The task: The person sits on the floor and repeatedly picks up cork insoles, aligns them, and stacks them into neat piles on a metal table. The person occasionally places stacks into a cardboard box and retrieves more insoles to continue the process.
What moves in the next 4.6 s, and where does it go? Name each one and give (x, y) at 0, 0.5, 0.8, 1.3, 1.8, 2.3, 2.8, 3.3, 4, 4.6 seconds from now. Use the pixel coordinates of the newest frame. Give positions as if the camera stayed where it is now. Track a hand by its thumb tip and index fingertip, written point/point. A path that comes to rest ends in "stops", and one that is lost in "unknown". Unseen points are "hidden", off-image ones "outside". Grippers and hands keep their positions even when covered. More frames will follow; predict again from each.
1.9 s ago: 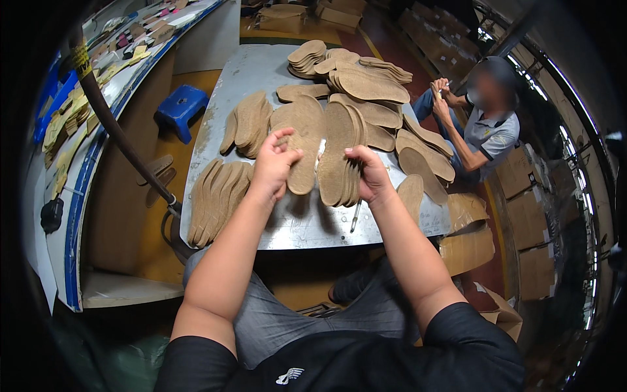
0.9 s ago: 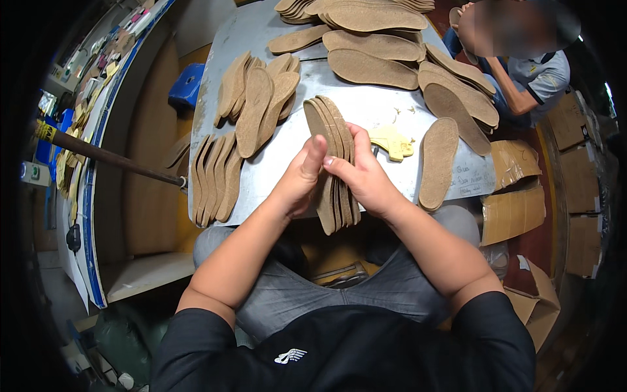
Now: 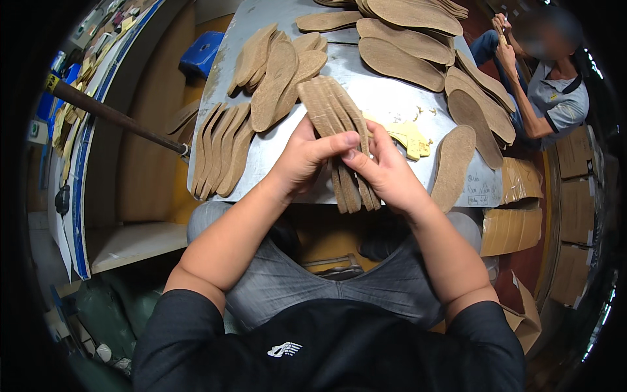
stack of cork insoles: (341, 142) (338, 140) (335, 140) (332, 140) (334, 138) (346, 131) (342, 122) (354, 135) (258, 133) (239, 134)
left hand: (350, 133)/(349, 112) (350, 134)/(353, 108) (344, 128)/(348, 107) (336, 117)/(342, 106) (342, 119)/(340, 102) (367, 148)/(357, 118) (365, 153)/(354, 116) (357, 136)/(344, 119) (259, 119)/(275, 115) (239, 137)/(268, 139)
right hand: (342, 155)/(352, 119) (338, 162)/(345, 121) (336, 163)/(349, 122) (336, 173)/(348, 123) (329, 182)/(350, 119) (336, 179)/(352, 127) (331, 180)/(360, 133) (360, 157)/(359, 129) (307, 11)/(329, 3) outside

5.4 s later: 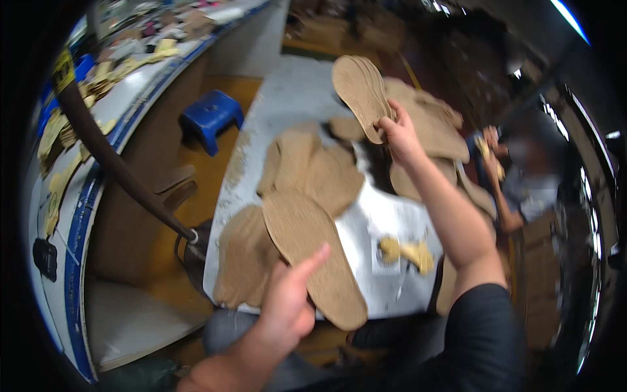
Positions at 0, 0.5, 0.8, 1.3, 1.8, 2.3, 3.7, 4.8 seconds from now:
stack of cork insoles: (313, 257) (326, 252) (321, 257) (345, 262) (350, 262) (359, 257) (345, 267) (353, 271)
stack of cork insoles: (362, 96) (440, 208) (416, 199) (432, 197) (409, 255) (385, 276) (347, 263) (352, 271)
left hand: (324, 246)/(321, 232) (336, 237)/(336, 230) (334, 246)/(331, 238) (357, 254)/(352, 244) (351, 247)/(354, 243) (364, 262)/(359, 247) (336, 242)/(351, 249) (355, 258)/(358, 257)
right hand: (378, 121)/(386, 100) (457, 236)/(464, 208) (429, 228)/(435, 203) (436, 224)/(451, 206) (413, 281)/(402, 262) (389, 285)/(374, 259) (405, 230)/(402, 227) (419, 239)/(417, 238)

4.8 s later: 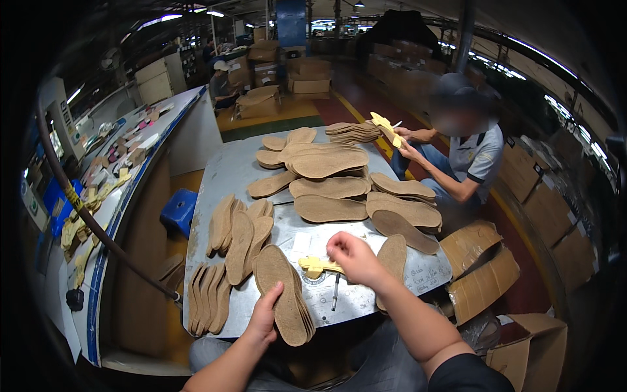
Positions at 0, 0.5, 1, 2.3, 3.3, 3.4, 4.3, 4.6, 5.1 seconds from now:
stack of cork insoles: (281, 293) (293, 296) (292, 298) (287, 297) (293, 296) (293, 298) (295, 298) (289, 296) (299, 299)
left hand: (280, 282)/(292, 283) (291, 289)/(291, 282) (292, 291)/(289, 286) (288, 289)/(290, 284) (291, 286)/(294, 281) (292, 287)/(296, 282) (294, 289)/(291, 282) (289, 285)/(287, 277) (298, 292)/(290, 282)
right hand: (328, 251)/(330, 250) (300, 295)/(298, 290) (303, 296)/(303, 289) (302, 285)/(307, 283) (315, 271)/(324, 271) (313, 273)/(322, 272) (307, 296)/(314, 292) (310, 295)/(311, 292) (298, 305)/(288, 273)

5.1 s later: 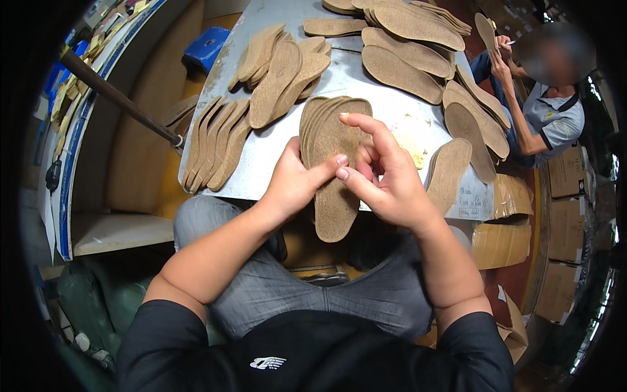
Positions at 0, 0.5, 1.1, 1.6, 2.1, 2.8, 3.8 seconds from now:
stack of cork insoles: (328, 162) (328, 151) (334, 166) (348, 181) (342, 184) (334, 163) (290, 142)
stack of cork insoles: (337, 167) (334, 156) (343, 174) (356, 190) (348, 191) (340, 170) (288, 139)
thin rubber band: (348, 165) hidden hidden hidden hidden (327, 153) (291, 132)
left hand: (341, 157)/(331, 141) (338, 165)/(318, 149) (345, 174)/(326, 144) (347, 192)/(337, 147) (336, 195)/(334, 149) (311, 178)/(320, 137) (274, 107)/(301, 114)
right hand: (342, 176)/(343, 128) (317, 215)/(311, 158) (262, 271)/(268, 260) (395, 121)/(393, 116) (381, 112)/(376, 109) (360, 126)/(356, 140) (359, 175)/(344, 128)

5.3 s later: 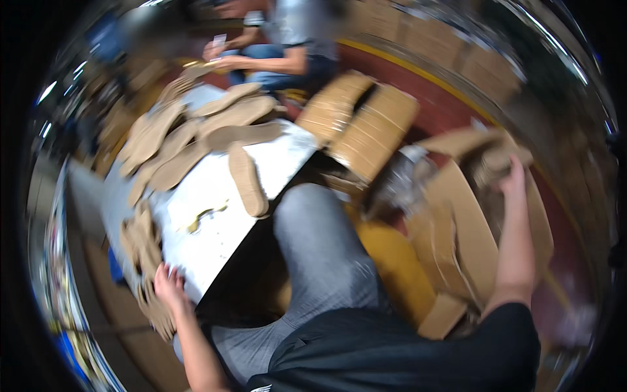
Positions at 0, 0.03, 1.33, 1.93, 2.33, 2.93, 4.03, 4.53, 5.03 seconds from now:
stack of cork insoles: (134, 131) (134, 131) (134, 131) (134, 131) (134, 131) (135, 131) (128, 135) (88, 206) (151, 253)
left hand: (157, 272)/(159, 269) (158, 271)/(159, 267) (131, 274)/(153, 261) (118, 274)/(125, 266) (132, 267)/(140, 275) (194, 278)/(188, 267) (207, 286)/(201, 274) (127, 259)/(129, 250) (162, 247)/(156, 239)
right hand: (503, 144)/(489, 147) (501, 146)/(484, 150) (166, 268)/(144, 228) (162, 230)/(148, 215) (135, 221)/(131, 213) (139, 153)/(136, 129) (131, 138)/(135, 128) (114, 201)/(94, 197) (187, 283)/(168, 237)

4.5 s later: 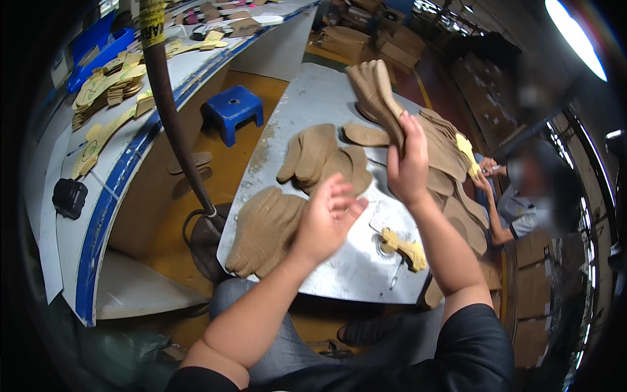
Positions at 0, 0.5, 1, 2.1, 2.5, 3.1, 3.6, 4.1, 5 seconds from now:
stack of cork insoles: (380, 100) (385, 239) (389, 241) (393, 246) (397, 245) (398, 245) (391, 248) (380, 245) (306, 206)
left hand: (367, 208)/(343, 181) (390, 247)/(378, 223) (389, 250)/(373, 223) (391, 249)/(384, 228) (391, 251)/(383, 228) (396, 256)/(384, 223) (393, 253)/(387, 234) (395, 250)/(382, 237) (288, 173)/(295, 178)
right hand: (396, 147)/(403, 118) (362, 288)/(388, 240) (366, 286)/(390, 242) (375, 283)/(388, 250) (382, 280)/(389, 248) (381, 282)/(392, 249) (373, 282)/(387, 252) (370, 284)/(381, 242) (334, 239)/(338, 223)

